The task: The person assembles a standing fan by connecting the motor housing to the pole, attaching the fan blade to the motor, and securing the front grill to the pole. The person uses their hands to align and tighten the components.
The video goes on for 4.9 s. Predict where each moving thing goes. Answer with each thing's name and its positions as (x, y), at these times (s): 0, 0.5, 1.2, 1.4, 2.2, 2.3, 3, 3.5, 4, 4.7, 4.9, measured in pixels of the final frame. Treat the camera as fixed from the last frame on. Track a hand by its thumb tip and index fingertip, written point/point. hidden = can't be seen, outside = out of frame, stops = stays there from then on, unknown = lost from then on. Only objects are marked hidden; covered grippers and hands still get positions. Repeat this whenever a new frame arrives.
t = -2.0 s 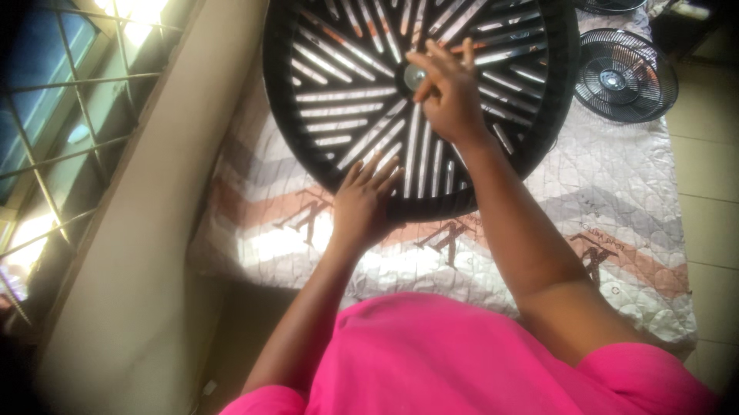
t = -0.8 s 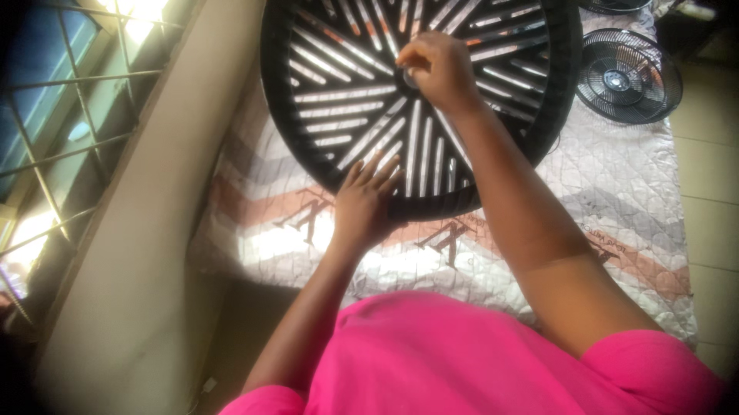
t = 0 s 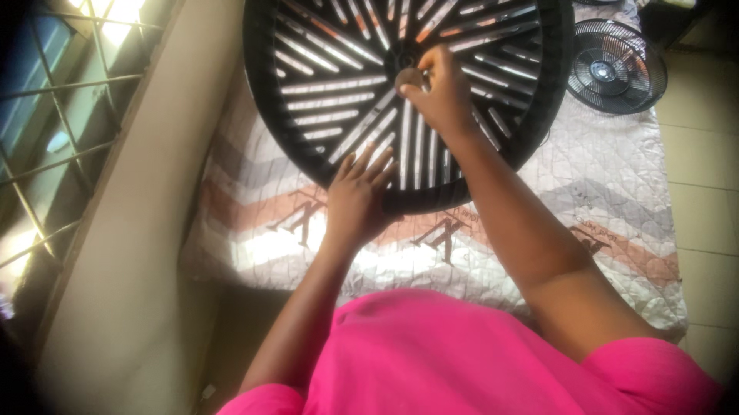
black fan stand with round slotted base and pole: (404, 62) (406, 59) (405, 76) (413, 83) (405, 164) (401, 166) (358, 172) (354, 167) (343, 182) (329, 184) (329, 184)
round metal washer: (409, 82) (408, 80) (602, 62) (597, 86) (591, 150) (580, 156) hidden hidden hidden (457, 206) (497, 244)
small metal bolt: (425, 76) (428, 73) (620, 72) (614, 93) hidden hidden hidden hidden (436, 190) (468, 231) (515, 269)
left hand: (403, 215)/(397, 165) (401, 214)/(397, 164) (402, 226)/(398, 180) (409, 240)/(406, 187) (278, 232)/(299, 222) (261, 245)/(290, 224) (237, 190)/(249, 195) (245, 163)/(250, 174) (250, 174)/(260, 178) (422, 217)/(423, 217) (483, 240)/(481, 240)
right hand: (408, 83)/(425, 67) (411, 80)/(424, 70) (619, 61)/(605, 72) (615, 85)/(601, 92) (597, 154)/(602, 152) (583, 160)/(590, 157) (468, 174)/(462, 176) (452, 165)/(448, 168) (444, 174)/(440, 179) (467, 208)/(466, 209) (510, 246)/(509, 248)

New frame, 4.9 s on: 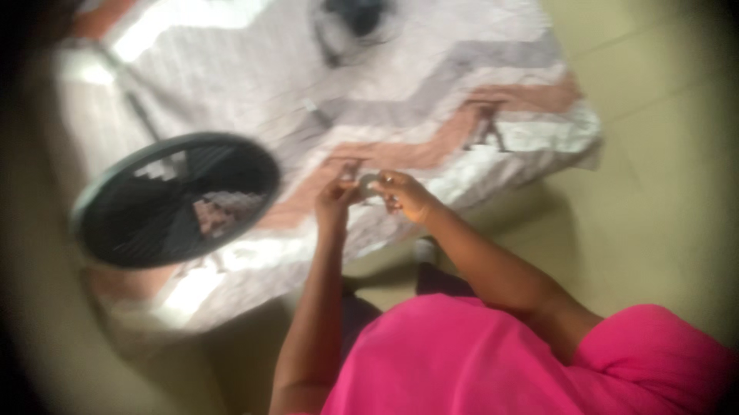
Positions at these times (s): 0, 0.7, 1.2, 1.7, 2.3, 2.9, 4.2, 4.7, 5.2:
round metal washer: (368, 184) (524, 146) (529, 97) (494, 72) (477, 66) stops
small metal bolt: (393, 202) (536, 173) (539, 120) hidden hidden (480, 61) stops
left hand: (355, 187)/(355, 186) (421, 154)/(424, 157) (441, 119)/(458, 117) (470, 92)/(479, 95) (473, 82)/(480, 87) (471, 89)/(480, 92) (385, 286)/(387, 247) outside/(330, 402) (236, 396)/(247, 348)
right hand: (376, 183)/(378, 184) (531, 155)/(529, 159) (538, 103)/(538, 107) (501, 77)/(501, 76) (490, 73)/(485, 72) (490, 57)/(485, 55) (507, 95)/(489, 95) (407, 217)/(391, 217) (278, 179)/(270, 172)

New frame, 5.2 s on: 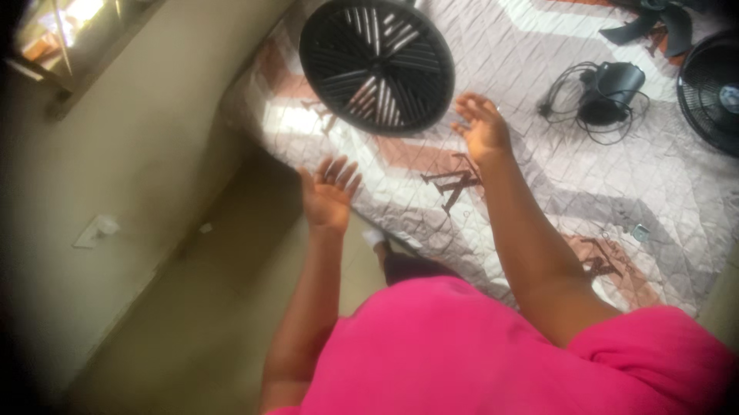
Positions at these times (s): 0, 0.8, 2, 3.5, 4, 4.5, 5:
black fan stand with round slotted base and pole: (378, 65) (374, 75) (340, 134) (344, 134) (345, 129) (346, 130) (360, 140)
left hand: (299, 172)/(330, 161) (321, 60)/(341, 71) (293, 100)/(267, 78) (317, 91)/(306, 71) (321, 91)/(315, 70) (322, 93)/(315, 70) (329, 102)/(320, 86)
right hand: (470, 104)/(468, 97) (378, 35)/(392, 6) (412, 60)/(414, 66) (414, 67)/(413, 76) (411, 73)/(417, 76) (400, 76)/(407, 78) (408, 73)/(415, 79)

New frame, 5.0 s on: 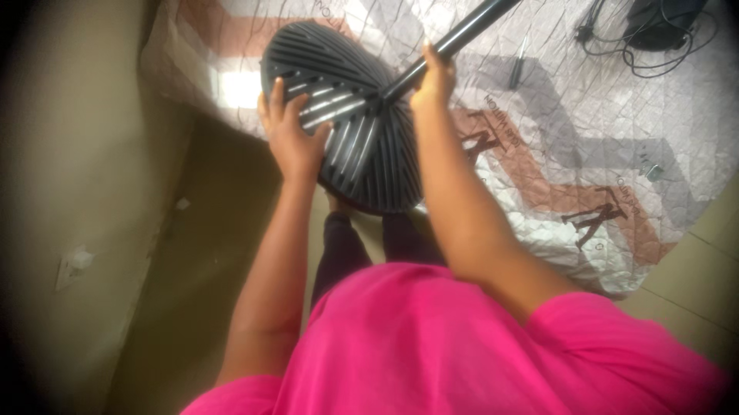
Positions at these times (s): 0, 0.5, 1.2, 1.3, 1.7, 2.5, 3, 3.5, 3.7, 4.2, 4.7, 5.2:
black fan stand with round slotted base and pole: (352, 113) (356, 115) (360, 123) (361, 121) (369, 127) (382, 125) (384, 119) (382, 121) (386, 121) (394, 111) (398, 102) (383, 84)
left hand: (325, 129)/(307, 106) (329, 128)/(312, 107) (338, 146)/(320, 126) (339, 148)/(322, 128) (357, 158)/(342, 137) (372, 155)/(360, 133) (373, 143)/(361, 119) (365, 143)/(353, 123) (375, 143)/(364, 122) (377, 133)/(366, 112) (369, 116)/(358, 92) (394, 136)/(391, 113)
right hand: (425, 44)/(432, 47) (414, 60)/(426, 58) (414, 63)/(423, 63) (416, 67)/(429, 71) (430, 59)/(436, 68) (449, 61)/(452, 69) (447, 66)/(453, 66) (441, 80)/(452, 76) (446, 70)/(450, 72) (442, 80)/(450, 76) (447, 82)/(459, 76) (439, 59)/(438, 70)

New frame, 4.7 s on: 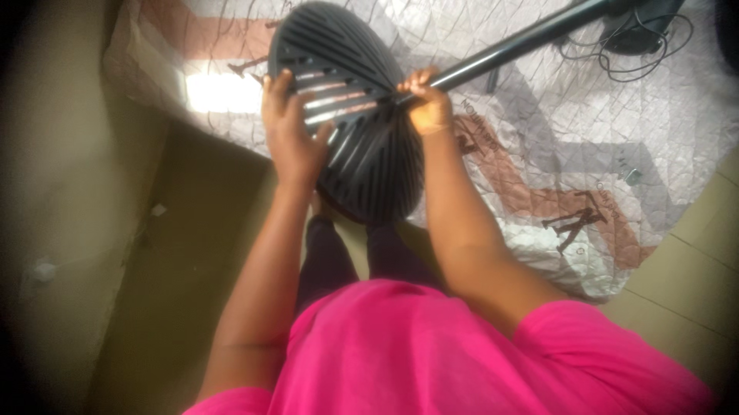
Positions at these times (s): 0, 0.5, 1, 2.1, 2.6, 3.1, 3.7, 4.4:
black fan stand with round slotted base and pole: (360, 108) (348, 89) (346, 89) (358, 85) (363, 84) (353, 85) (351, 88) (356, 76)
left hand: (328, 123)/(314, 98) (354, 144)/(350, 120) (350, 129)/(350, 106) (370, 131)/(365, 118) (374, 128)/(372, 120) (363, 137)/(361, 121) (361, 126)/(364, 96) (358, 111)/(366, 83)
right hand: (413, 88)/(425, 82) (410, 63)/(410, 75) (400, 66)/(412, 66) (412, 68)/(424, 69) (430, 56)/(426, 70) (408, 69)/(420, 68) (422, 48)/(421, 58) (415, 51)/(421, 42)

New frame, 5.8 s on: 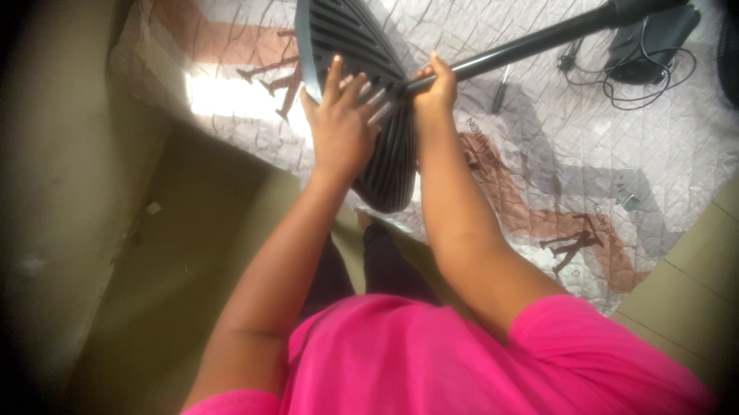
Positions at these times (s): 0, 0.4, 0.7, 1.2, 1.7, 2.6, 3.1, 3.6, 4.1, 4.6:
black fan stand with round slotted base and pole: (372, 92) (365, 90) (373, 85) (413, 74) (405, 69) (419, 81) (417, 82) (415, 91) (429, 100) (420, 101)
left hand: (373, 123)/(383, 99) (362, 115)/(361, 100) (364, 116)/(374, 80) (398, 72)/(426, 3) (389, 56)/outside (394, 80)/(383, 8) (388, 91)/(376, 18) (383, 102)/(367, 32) (390, 105)/(383, 35) (389, 111)/(379, 45)
right hand: (435, 56)/(437, 65) (426, 66)/(440, 68) (440, 70)/(453, 70) (466, 71)/(463, 84) (458, 101)/(464, 96) (430, 130)/(446, 117) (428, 130)/(435, 128) (426, 142)/(425, 153) (432, 145)/(432, 147) (425, 153)/(433, 154)

